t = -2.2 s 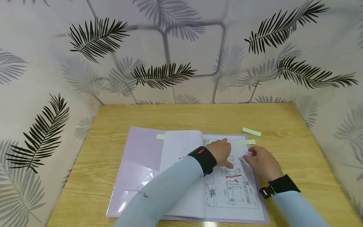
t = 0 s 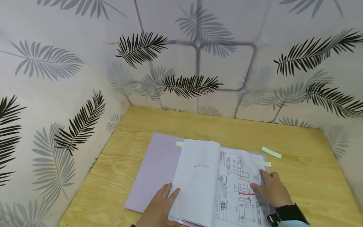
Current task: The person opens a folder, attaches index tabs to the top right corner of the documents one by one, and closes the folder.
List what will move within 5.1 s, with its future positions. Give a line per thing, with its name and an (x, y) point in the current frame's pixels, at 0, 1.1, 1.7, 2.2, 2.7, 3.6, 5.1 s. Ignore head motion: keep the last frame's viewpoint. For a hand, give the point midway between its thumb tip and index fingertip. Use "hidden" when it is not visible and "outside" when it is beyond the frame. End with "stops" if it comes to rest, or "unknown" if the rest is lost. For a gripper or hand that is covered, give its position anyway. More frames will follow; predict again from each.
technical drawing sheet with red marks: (242, 188) (245, 189) (245, 189) (241, 186) (237, 182) (197, 180) (195, 181)
left hand: (181, 199) (185, 198) (185, 193) (185, 192) (184, 190) (187, 167) (187, 173)
right hand: (251, 172) (261, 167) (254, 171) unknown

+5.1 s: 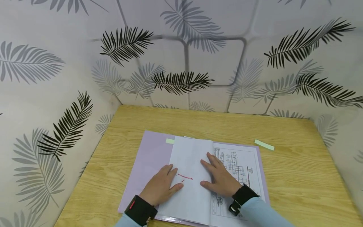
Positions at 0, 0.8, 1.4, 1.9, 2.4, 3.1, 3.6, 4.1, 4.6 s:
pad of green index tabs: (264, 145) (264, 145) (264, 145) (264, 145) (265, 145) (264, 145) (264, 145) (264, 145) (254, 147)

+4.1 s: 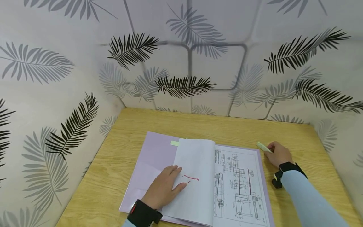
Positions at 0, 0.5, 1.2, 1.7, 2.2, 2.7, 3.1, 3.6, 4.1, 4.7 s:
pad of green index tabs: (265, 148) (255, 149) (223, 171) (215, 182) (210, 178) (211, 175) (210, 175) (212, 171) (212, 173) (216, 165)
left hand: (184, 171) (187, 168) (206, 168) (210, 177) (207, 173) (208, 171) (210, 171) (208, 167) (210, 170) (209, 170)
right hand: (261, 147) (251, 147) (220, 167) (213, 176) (216, 171) (216, 170) (215, 168) (216, 166) (212, 169) (214, 162)

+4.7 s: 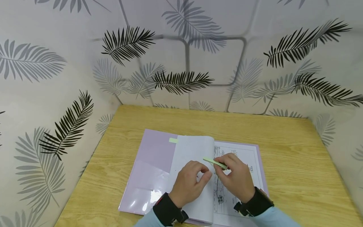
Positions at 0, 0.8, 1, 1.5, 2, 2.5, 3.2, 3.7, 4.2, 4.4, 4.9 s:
pad of green index tabs: (216, 163) (212, 165) (213, 164) (214, 163) (226, 150) (262, 140) (262, 143) stops
single green index tab: hidden (209, 171) (209, 172) (209, 172) (208, 173) (200, 172) (201, 172) (201, 173) (199, 171) (198, 169) (203, 168)
left hand: (208, 168) (209, 168) (207, 169) (207, 170) (205, 172) (198, 171) (199, 172) (199, 172) (197, 171) (197, 169) (202, 169)
right hand: (213, 160) (210, 160) (211, 160) (214, 158) (226, 147) (260, 137) (259, 140) (261, 141) (268, 136) (257, 140) (219, 160)

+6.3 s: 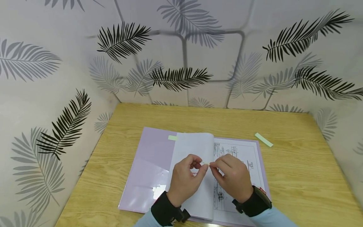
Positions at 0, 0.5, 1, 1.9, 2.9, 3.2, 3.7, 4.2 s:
single green index tab: (206, 165) (209, 166) (220, 163) (250, 146) stops
left hand: (204, 160) (207, 162) (218, 162) (239, 165) (244, 163) stops
right hand: (209, 161) (211, 157) (224, 156) (245, 143) stops

